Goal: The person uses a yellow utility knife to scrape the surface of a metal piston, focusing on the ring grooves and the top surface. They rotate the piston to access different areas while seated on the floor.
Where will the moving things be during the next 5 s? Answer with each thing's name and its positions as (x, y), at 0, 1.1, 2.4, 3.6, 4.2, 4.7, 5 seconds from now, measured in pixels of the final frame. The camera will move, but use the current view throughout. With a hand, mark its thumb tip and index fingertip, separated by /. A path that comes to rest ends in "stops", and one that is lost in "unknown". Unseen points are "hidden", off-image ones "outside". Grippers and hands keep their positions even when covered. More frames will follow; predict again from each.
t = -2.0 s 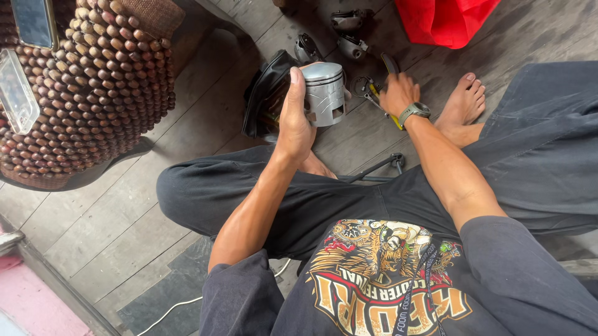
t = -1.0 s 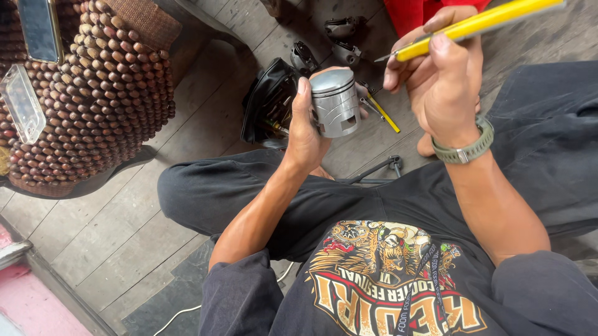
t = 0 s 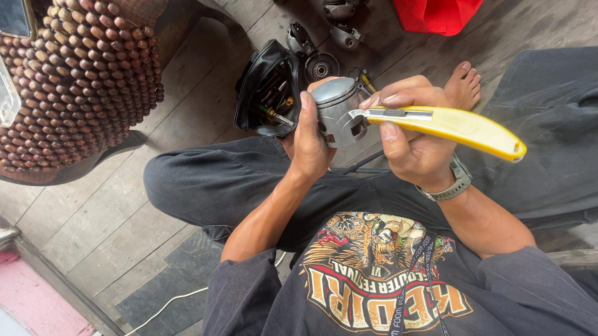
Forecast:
yellow utility knife: (443, 124) (430, 141) (428, 140) (434, 136) (433, 138) (444, 138) (443, 138)
left hand: (302, 95)/(343, 82) (309, 95)/(341, 75) (304, 97)/(332, 67) (296, 98)/(329, 69) (298, 97)/(333, 71) stops
right hand: (384, 123)/(392, 102) (374, 130)/(384, 111) (371, 135)/(385, 110) (371, 129)/(384, 113) (369, 133)/(382, 114) (384, 131)/(392, 115) (381, 129)/(386, 115)

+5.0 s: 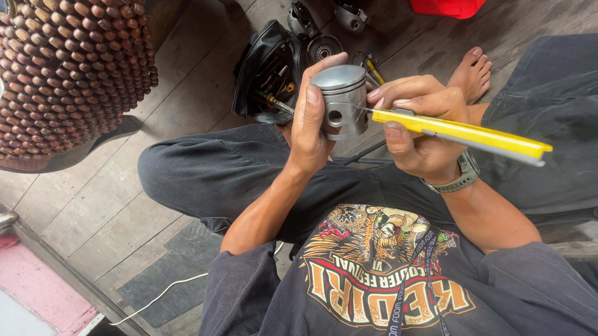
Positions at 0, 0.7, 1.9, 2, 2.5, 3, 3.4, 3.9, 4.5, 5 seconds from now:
yellow utility knife: (458, 133) (451, 133) (445, 135) (442, 140) (432, 143) (430, 145) (434, 143) (445, 130) (450, 121) (455, 121)
left hand: (314, 91)/(343, 58) (313, 91)/(340, 61) (319, 86)/(334, 63) (321, 88)/(334, 63) (323, 85)/(329, 61) (324, 87)/(333, 60) (322, 88)/(333, 60) (332, 97)/(331, 59) (366, 120)/(328, 65) (373, 117)/(330, 62)
right hand: (390, 122)/(396, 107) (387, 120)/(380, 118) (385, 120)/(408, 103) (381, 124)/(407, 105) (376, 128)/(396, 107) (371, 125)/(384, 110) (373, 126)/(389, 106) (378, 117)/(395, 97) (382, 112)/(398, 91) (387, 113)/(405, 86)

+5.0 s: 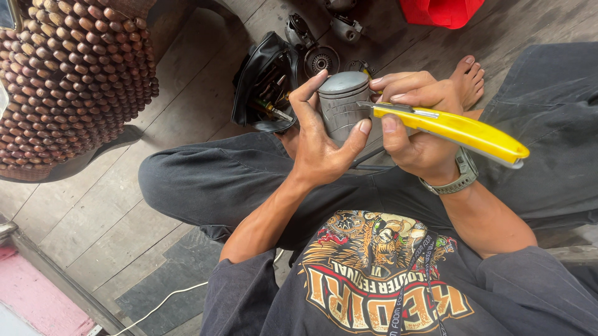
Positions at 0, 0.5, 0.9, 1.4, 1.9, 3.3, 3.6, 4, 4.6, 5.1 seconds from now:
silver metal piston: (346, 106) (342, 99) (341, 100) (339, 100) (338, 101) (344, 102) (341, 103) (339, 105) (341, 98) (337, 94)
yellow utility knife: (447, 127) (479, 102) (459, 122) (448, 130) (449, 131) (445, 131) (440, 128) (445, 125) (468, 103) (468, 111)
left hand: (368, 125)/(325, 72) (349, 120)/(324, 66) (325, 108)/(325, 65) (349, 127)/(317, 66) (352, 127)/(314, 66) (368, 125)/(321, 73) (369, 124)/(318, 73) (368, 123)/(315, 64) (375, 123)/(320, 59) (369, 123)/(324, 58)
right hand: (381, 121)/(398, 94) (417, 100)/(427, 85) (395, 115)/(408, 99) (384, 121)/(404, 108) (384, 122)/(401, 105) (382, 124)/(399, 106) (378, 120)/(396, 101) (381, 117)/(399, 100) (405, 102)/(416, 88) (403, 109)/(416, 97)

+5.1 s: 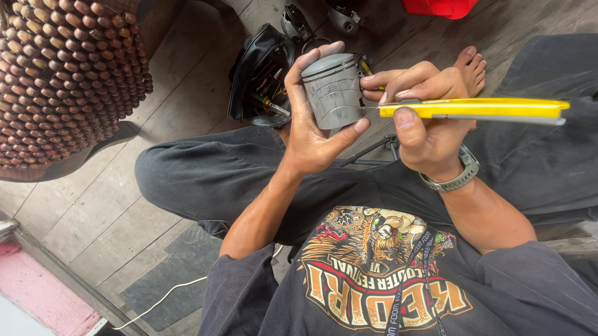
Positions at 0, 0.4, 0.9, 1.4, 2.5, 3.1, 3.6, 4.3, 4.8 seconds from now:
yellow utility knife: (467, 109) (462, 114) (462, 114) (461, 116) (444, 127) (418, 152) (399, 158) (408, 149) (403, 151)
left hand: (366, 121)/(318, 54) (366, 122)/(312, 56) (367, 120)/(311, 59) (366, 120)/(308, 60) (364, 114)/(309, 55) (360, 109)/(311, 54) (363, 107)/(309, 52) (357, 101)/(309, 49) (353, 99)/(308, 49)
right hand: (401, 107)/(414, 94) (394, 110)/(411, 99) (393, 111)/(411, 97) (391, 111)/(410, 97) (380, 117)/(397, 100) (367, 137)/(378, 117) (351, 144)/(362, 124) (359, 134)/(371, 115) (354, 138)/(361, 117)

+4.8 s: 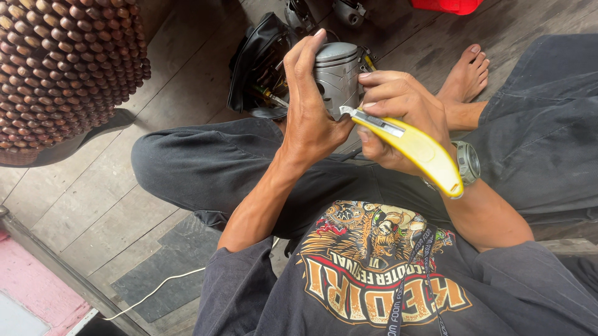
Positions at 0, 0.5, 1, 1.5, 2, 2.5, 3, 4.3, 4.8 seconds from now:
yellow utility knife: (412, 145) (412, 146) (424, 140) (420, 145) (416, 149) (434, 137) (427, 146) (444, 137) (443, 138)
left hand: (359, 91)/(317, 36) (364, 93)/(318, 35) (362, 95)/(316, 36) (365, 95)/(315, 37) (366, 98)/(317, 38) (366, 99)/(322, 39) (371, 100)/(325, 43) (376, 105)/(324, 42) (377, 106)/(324, 42)
right hand: (361, 130)/(370, 108) (361, 132)/(370, 109) (372, 123)/(384, 105) (367, 131)/(376, 109) (364, 135)/(373, 112) (377, 118)/(391, 100) (372, 130)/(381, 110) (382, 124)/(400, 101) (379, 125)/(395, 102)

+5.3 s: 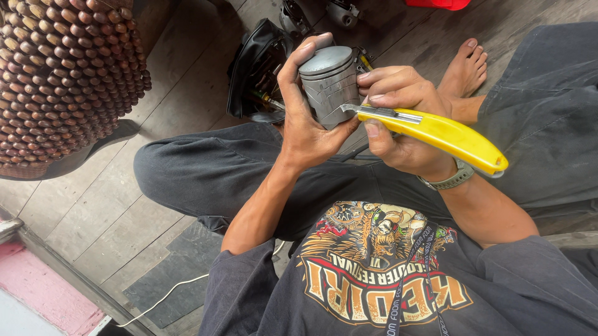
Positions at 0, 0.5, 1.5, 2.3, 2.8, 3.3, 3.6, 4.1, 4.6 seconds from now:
silver metal piston: (330, 86) (331, 86) (327, 85) (328, 80) (330, 81) (331, 76) (328, 75) (324, 75) (323, 75)
yellow utility knife: (432, 132) (439, 119) (447, 111) (450, 107) (449, 103) (453, 102) (457, 102) (453, 107) (452, 108)
left hand: (367, 109)/(310, 47) (366, 112)/(309, 46) (367, 113)/(306, 47) (368, 113)/(306, 43) (369, 110)/(303, 41) (335, 105)/(308, 36) (319, 93)/(304, 38) (314, 91)/(301, 37) (310, 90)/(300, 36)
right hand: (368, 122)/(381, 101) (375, 113)/(389, 93) (381, 106)/(390, 90) (381, 103)/(393, 87) (382, 102)/(392, 86) (384, 101)/(395, 82) (389, 98)/(400, 81) (387, 102)/(396, 86) (385, 102)/(394, 86)

